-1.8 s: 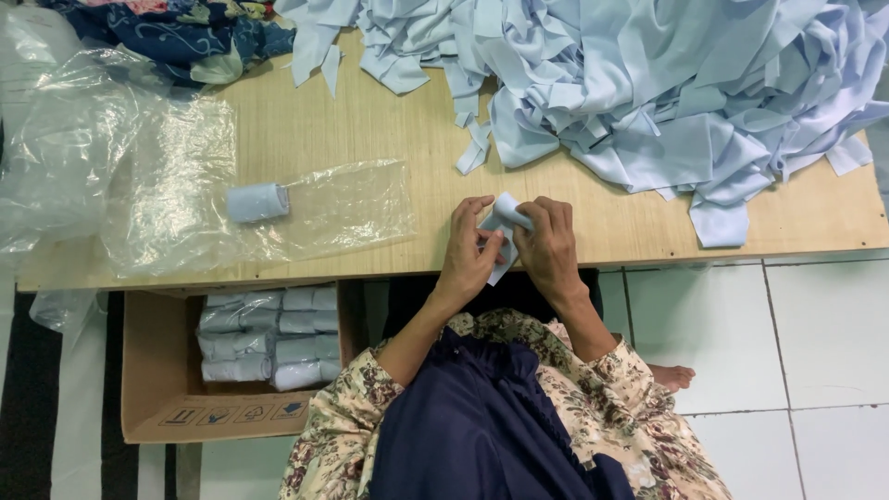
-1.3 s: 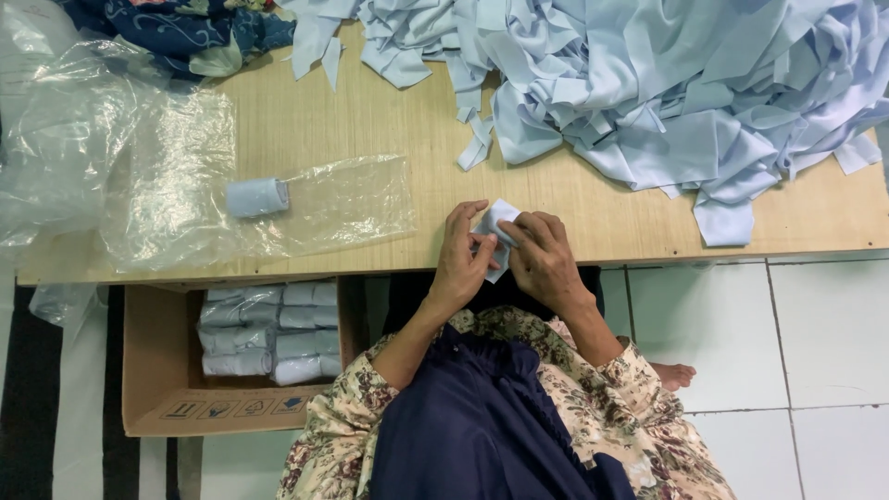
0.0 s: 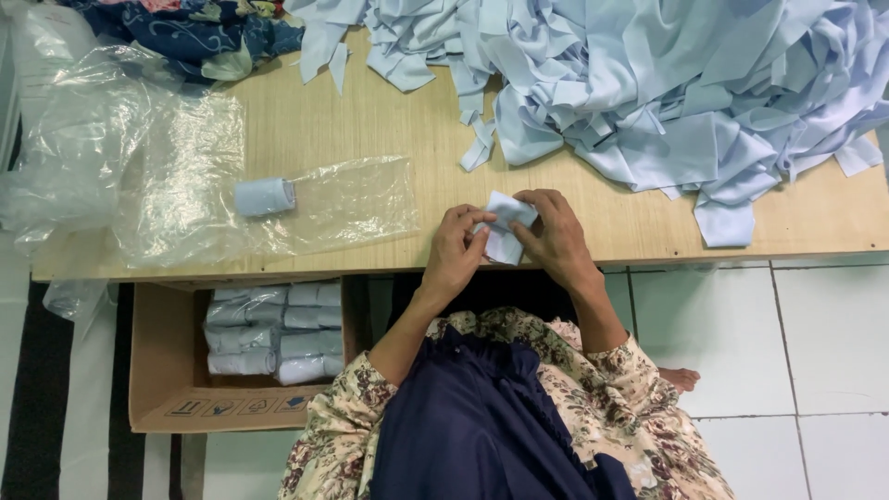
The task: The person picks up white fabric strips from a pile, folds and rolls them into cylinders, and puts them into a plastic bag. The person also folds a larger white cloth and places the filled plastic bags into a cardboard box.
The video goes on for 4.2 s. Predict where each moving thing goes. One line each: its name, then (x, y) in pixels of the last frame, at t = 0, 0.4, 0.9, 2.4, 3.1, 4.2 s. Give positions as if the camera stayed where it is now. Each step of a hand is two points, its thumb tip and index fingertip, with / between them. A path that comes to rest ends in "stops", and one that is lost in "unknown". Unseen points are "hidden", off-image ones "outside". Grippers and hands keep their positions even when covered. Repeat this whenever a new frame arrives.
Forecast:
pale blue fabric roll: (506, 226) (502, 232) (504, 235) (497, 235) (427, 226) (349, 262)
clear plastic bag: (331, 204) (331, 204) (331, 204) (381, 233) (380, 242) (374, 255)
left hand: (485, 228)/(495, 217) (489, 234)/(497, 213) (495, 256)/(495, 241) (469, 237)/(467, 233) (479, 237)/(477, 236) (429, 255)/(409, 221)
right hand: (514, 227)/(518, 197) (519, 233)/(508, 218) (514, 241)/(510, 221) (506, 244)/(518, 222) (459, 229)/(449, 202) (413, 253)/(410, 228)

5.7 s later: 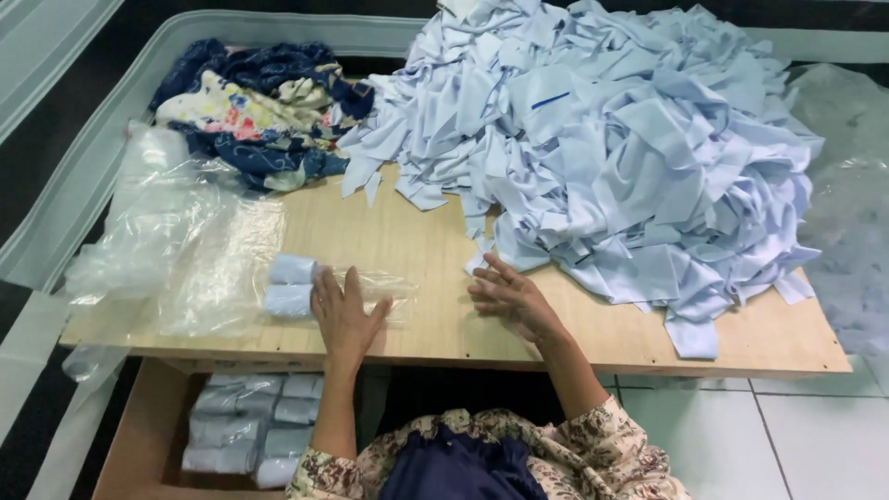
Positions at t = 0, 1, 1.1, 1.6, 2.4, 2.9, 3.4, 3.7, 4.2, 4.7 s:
pale cloth with blue stripe: (550, 106) (552, 100) (547, 111) (510, 213) (511, 329) (538, 315) (551, 310) (556, 311) (544, 315) (536, 315)
bunch of pale fabric scraps: hidden hidden hidden (472, 267) (468, 391) (455, 346) (443, 235) (423, 227) stops
left hand: (391, 303)/(351, 270) (481, 220)/(487, 210) (477, 216)/(487, 208) (474, 218)/(461, 224) (460, 294)/(461, 300) (476, 324)/(476, 293) (447, 220)/(443, 190) (499, 272)/(493, 262) (482, 288)/(475, 285) (479, 311)/(476, 296)
right hand: (486, 289)/(485, 257) (552, 132)/(546, 126) (538, 140)/(537, 137) (482, 265)/(480, 261) (555, 303)/(546, 298) (591, 292)/(592, 282) (599, 286)/(600, 280) (604, 288)/(601, 278) (611, 291)/(610, 274) (617, 292)/(608, 280)

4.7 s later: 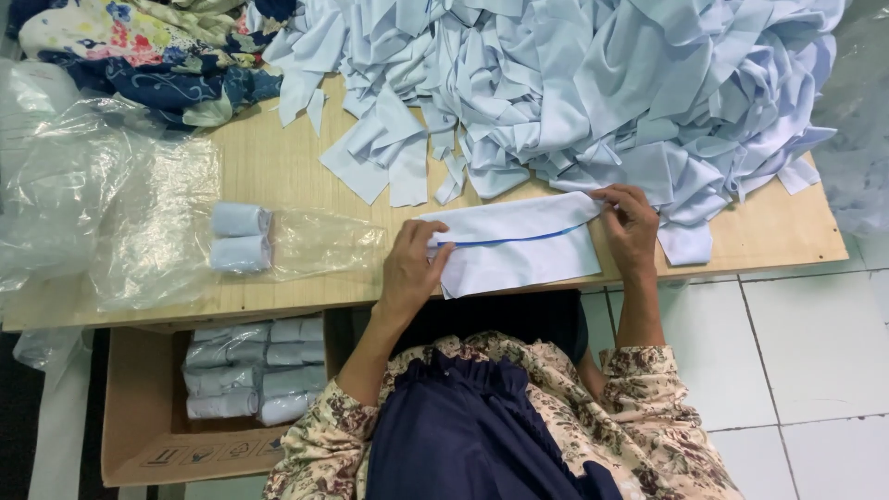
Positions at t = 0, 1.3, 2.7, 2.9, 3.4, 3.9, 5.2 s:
pale cloth with blue stripe: (514, 243) (509, 255) (497, 250) (493, 249) (479, 249) stops
left hand: (451, 246)/(446, 229) (452, 285)/(454, 279) (551, 255)/(559, 240) (554, 256)/(563, 234) (553, 233)/(551, 215) (542, 236)/(542, 219) (520, 217)/(522, 207)
right hand: (605, 205)/(595, 193) (578, 289)/(566, 267) (582, 244)/(592, 239) (579, 244)/(583, 231) (549, 258)/(560, 224) (544, 260)/(570, 245) (516, 257)/(533, 246)

